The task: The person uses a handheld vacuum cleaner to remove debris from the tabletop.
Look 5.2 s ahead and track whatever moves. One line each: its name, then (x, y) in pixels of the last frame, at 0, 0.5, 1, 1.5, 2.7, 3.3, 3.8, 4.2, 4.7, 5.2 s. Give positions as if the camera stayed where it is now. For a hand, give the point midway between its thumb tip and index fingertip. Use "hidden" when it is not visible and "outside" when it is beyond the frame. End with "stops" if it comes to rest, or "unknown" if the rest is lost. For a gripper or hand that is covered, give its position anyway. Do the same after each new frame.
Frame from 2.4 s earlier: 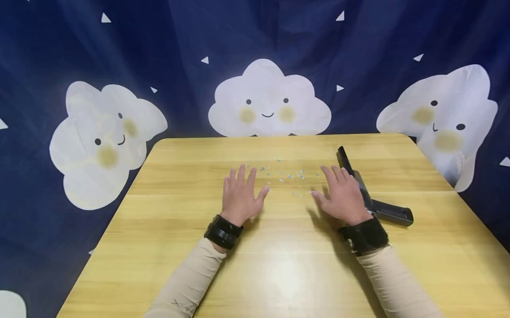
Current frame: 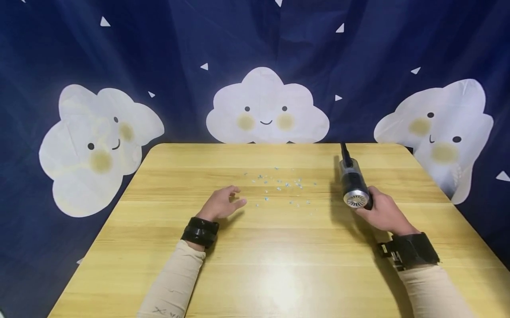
black handheld vacuum cleaner: (353, 185) (340, 170) (331, 161) (336, 158) (346, 156) (351, 158) (349, 160) stops
left hand: (242, 197) (241, 196) (242, 196) (244, 198) (242, 200) (240, 199) (230, 203) (227, 212) (235, 216) (230, 201)
right hand: (359, 201) (341, 186) (331, 174) (329, 174) (336, 171) (340, 174) stops

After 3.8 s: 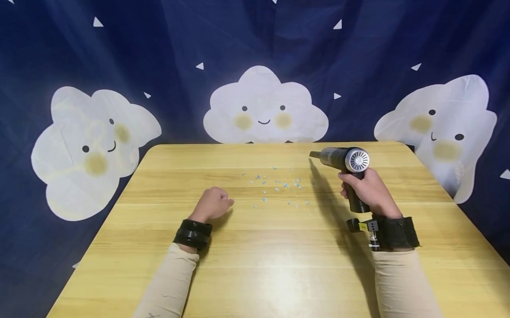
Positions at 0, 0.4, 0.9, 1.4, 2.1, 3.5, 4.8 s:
black handheld vacuum cleaner: (347, 161) (346, 161) (346, 161) (345, 162) (350, 160) (361, 161) (357, 162)
left hand: (226, 204) (223, 214) (231, 218) (226, 203) (235, 194) stops
right hand: (339, 176) (338, 176) (338, 177) (338, 176) (342, 174) (354, 176) (351, 176)

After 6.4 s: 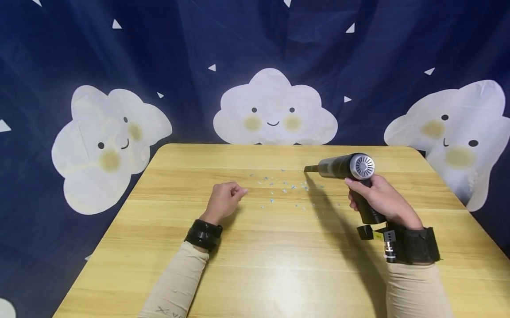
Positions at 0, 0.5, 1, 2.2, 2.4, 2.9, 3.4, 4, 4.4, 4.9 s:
black handheld vacuum cleaner: (348, 168) (347, 168) (345, 169) (345, 169) (344, 169) (344, 168) (345, 167) (343, 167) (336, 168) (325, 174)
left hand: (243, 194) (237, 188) (238, 190) (238, 191) (239, 191) (240, 190) (241, 187) (245, 190) (256, 186) (268, 177)
right hand: (346, 186) (345, 187) (343, 186) (342, 185) (342, 185) (341, 185) (343, 184) (340, 184) (336, 185) (324, 187)

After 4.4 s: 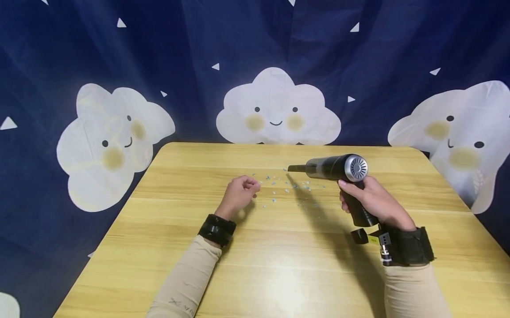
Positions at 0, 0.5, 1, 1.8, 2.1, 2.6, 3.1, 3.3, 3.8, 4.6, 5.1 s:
black handheld vacuum cleaner: (339, 169) (328, 174) (323, 176) (328, 173) (332, 171) (332, 170) (331, 167) (331, 167) (331, 168) stops
left hand: (258, 185) (270, 176) (267, 173) (259, 177) (261, 179) (251, 181) (248, 177) stops
right hand: (339, 185) (327, 187) (322, 188) (328, 190) (331, 186) (330, 186) (329, 185) (329, 184) (328, 183) stops

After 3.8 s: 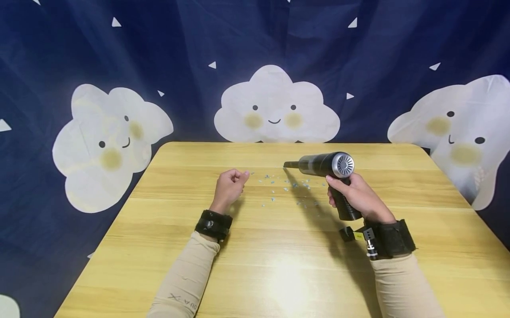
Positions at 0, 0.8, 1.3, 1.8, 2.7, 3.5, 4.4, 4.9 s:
black handheld vacuum cleaner: (328, 166) (328, 166) (324, 165) (321, 165) (319, 166) (318, 166) (315, 167) (313, 167)
right hand: (326, 181) (325, 181) (322, 181) (319, 182) (317, 181) (316, 183) (312, 182) (310, 182)

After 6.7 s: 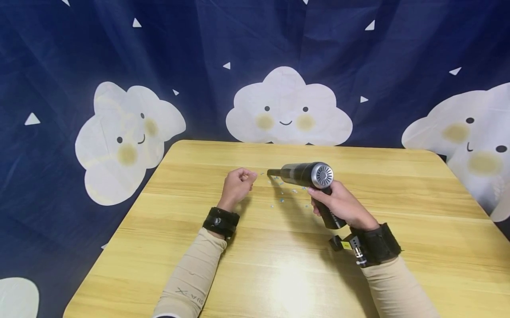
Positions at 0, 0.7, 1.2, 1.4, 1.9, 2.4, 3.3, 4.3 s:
black handheld vacuum cleaner: (308, 175) (306, 176) (306, 176) (306, 175) (317, 170) (331, 165) (331, 167) (330, 170)
right hand: (306, 190) (303, 189) (303, 189) (303, 188) (315, 184) (328, 182) stops

